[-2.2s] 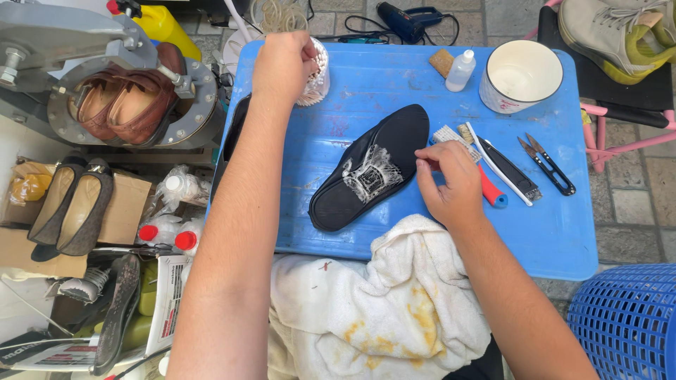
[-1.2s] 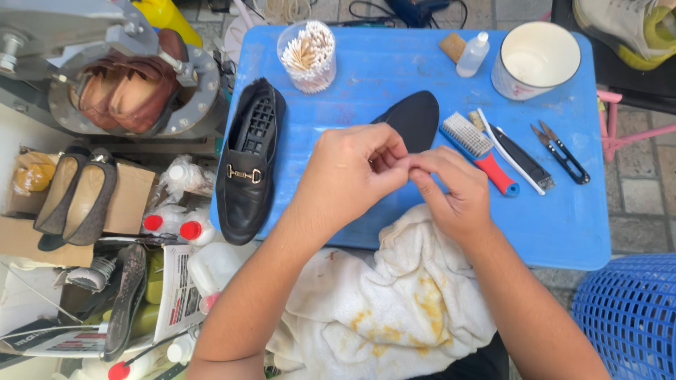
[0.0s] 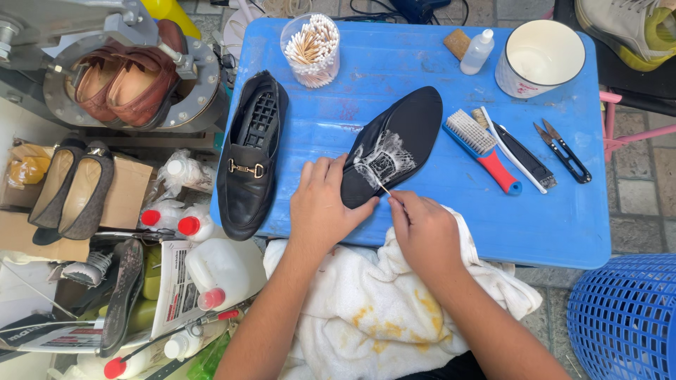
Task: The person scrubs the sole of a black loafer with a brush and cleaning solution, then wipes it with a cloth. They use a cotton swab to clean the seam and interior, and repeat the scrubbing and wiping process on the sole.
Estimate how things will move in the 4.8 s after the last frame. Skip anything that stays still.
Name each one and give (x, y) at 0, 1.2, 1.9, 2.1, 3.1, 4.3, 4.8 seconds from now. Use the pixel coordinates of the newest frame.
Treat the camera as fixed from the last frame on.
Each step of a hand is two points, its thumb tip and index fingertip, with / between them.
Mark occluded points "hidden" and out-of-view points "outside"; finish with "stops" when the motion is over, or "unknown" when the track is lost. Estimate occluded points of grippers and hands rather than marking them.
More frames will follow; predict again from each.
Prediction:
white cotton swab: (381, 186) (390, 184) (400, 165) (395, 165) (371, 169) (376, 180) (376, 172)
right hand: (392, 202)/(395, 197) (393, 194)/(397, 193) (409, 170)/(416, 166) (398, 169)/(406, 167) (377, 176)/(391, 174) (384, 191)/(393, 184) (383, 176)/(383, 132)

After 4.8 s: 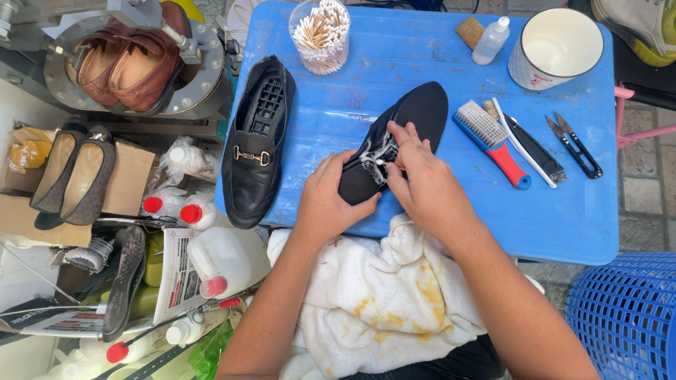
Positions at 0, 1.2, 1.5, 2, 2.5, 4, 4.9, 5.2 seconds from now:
black loafer with foamy sole: (387, 141) (387, 140) (393, 143) (400, 146) (400, 146) (394, 142) stops
white cotton swab: (384, 165) (380, 165) (426, 170) (533, 122) stops
wooden-stemmed cotton swab: hidden hidden hidden hidden (429, 153) (416, 159) (404, 171) (403, 175)
left hand: (376, 196)/(355, 153) (376, 195)/(356, 152) (377, 196)/(354, 150) (331, 178)/(354, 149) (391, 184)/(373, 139) (383, 193)/(354, 144) stops
right hand: (390, 169)/(392, 124) (388, 176)/(396, 171) (432, 189)/(444, 186) (528, 154)/(549, 134) (419, 166)/(421, 154) (408, 161)/(415, 159) (394, 174)/(403, 175) (392, 175)/(406, 179)

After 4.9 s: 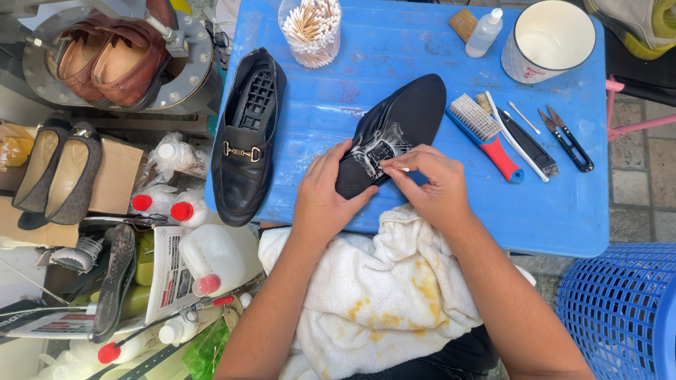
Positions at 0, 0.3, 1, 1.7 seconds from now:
wooden-stemmed cotton swab: (397, 169) (397, 173) (388, 149) (406, 139)
right hand: (388, 171)/(396, 173) (385, 172)/(400, 176) (379, 154)/(387, 152) (395, 145)/(405, 140)

